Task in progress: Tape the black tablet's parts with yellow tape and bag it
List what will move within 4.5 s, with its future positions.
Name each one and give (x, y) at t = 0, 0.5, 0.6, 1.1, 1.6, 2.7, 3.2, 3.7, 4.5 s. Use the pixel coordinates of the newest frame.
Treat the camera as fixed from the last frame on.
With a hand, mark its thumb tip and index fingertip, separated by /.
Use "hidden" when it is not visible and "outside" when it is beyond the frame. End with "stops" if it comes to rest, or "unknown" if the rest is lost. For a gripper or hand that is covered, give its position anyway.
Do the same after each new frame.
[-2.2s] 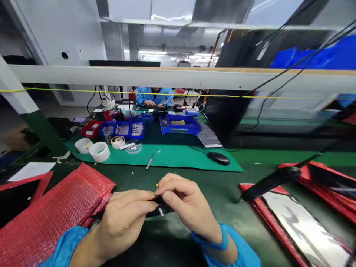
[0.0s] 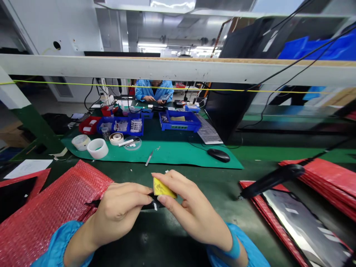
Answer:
black tablet: (145, 202) (146, 199) (145, 199) (147, 209) (143, 197) (138, 205) (138, 209) (142, 212) (142, 223)
small yellow square card: (164, 188) (177, 175) (174, 175) (154, 191) (177, 180) (165, 167) hidden hidden hidden
left hand: (142, 194)/(151, 203) (135, 189)/(145, 196) (135, 190)/(145, 196) (142, 198)/(152, 209) (133, 191)/(143, 198) (124, 186)/(131, 192) (132, 187)/(141, 194) (139, 189)/(144, 194) (141, 196)/(144, 205)
right hand: (161, 196)/(151, 176) (181, 181)/(167, 162) (180, 183)/(168, 160) (158, 201)/(146, 176) (179, 188)/(162, 173) (168, 171)/(158, 159) (159, 192)/(152, 176) (154, 188)/(148, 187) (153, 204)/(147, 207)

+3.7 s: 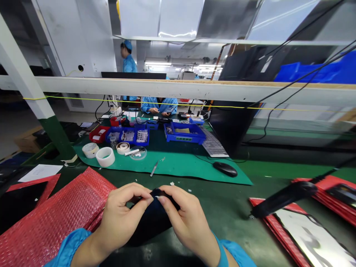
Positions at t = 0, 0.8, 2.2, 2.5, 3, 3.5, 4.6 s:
black tablet: (150, 219) (151, 228) (148, 237) (149, 238) (152, 238) (153, 237) (154, 212)
left hand: (147, 196)/(152, 201) (150, 202)/(153, 211) (146, 228)/(154, 234) (146, 232)/(154, 239) (149, 233)/(157, 238) (146, 232)/(157, 236) (151, 209)/(157, 210)
right hand: (162, 195)/(155, 195) (161, 210)/(156, 214) (157, 228)/(153, 228) (157, 230)/(151, 230) (163, 239)/(154, 244) (163, 239)/(157, 246) (159, 211)/(154, 208)

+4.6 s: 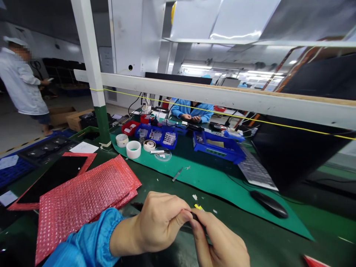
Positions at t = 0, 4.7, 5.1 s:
black tablet: (190, 220) (196, 203) (194, 213)
left hand: (193, 216)/(193, 218) (194, 204)/(194, 212) (192, 199)/(194, 211)
right hand: (194, 220)/(188, 215) (198, 203)/(191, 197) (202, 200)/(194, 192)

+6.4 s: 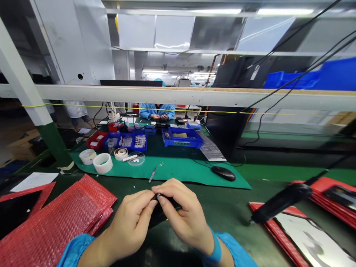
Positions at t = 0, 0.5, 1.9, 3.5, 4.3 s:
black tablet: (157, 213) (157, 213) (159, 212) (148, 212) (153, 220)
left hand: (154, 199)/(157, 212) (155, 200)/(158, 212) (157, 203)/(164, 210) (144, 183)/(153, 188) (152, 219)/(167, 213)
right hand: (162, 196)/(153, 194) (161, 197)/(153, 196) (167, 197)/(159, 196) (182, 176)/(190, 188) (158, 231)/(148, 206)

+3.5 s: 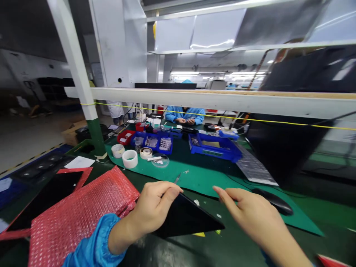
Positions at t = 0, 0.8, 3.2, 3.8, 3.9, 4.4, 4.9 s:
black tablet: (178, 219) (185, 230) (180, 221) (180, 220) (179, 221) (174, 226) (174, 227)
left hand: (176, 188)/(183, 195) (184, 228)/(202, 227) unknown
right hand: (216, 191)/(225, 207) (190, 243)/(178, 213) (188, 218)/(173, 201) (197, 222)/(183, 210) (197, 222)/(183, 210) (188, 230)/(171, 215) (190, 236)/(180, 239)

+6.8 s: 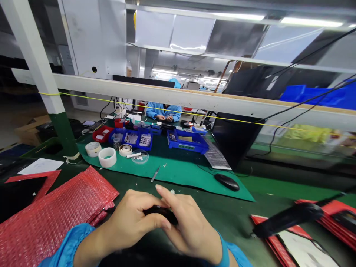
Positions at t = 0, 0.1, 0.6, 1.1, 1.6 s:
black tablet: (159, 214) (159, 211) (159, 211) (166, 213) (164, 212)
left hand: (171, 219)/(172, 219) (169, 218)/(175, 212) (169, 218)/(177, 207) (165, 207)/(177, 212) (160, 207)/(167, 218)

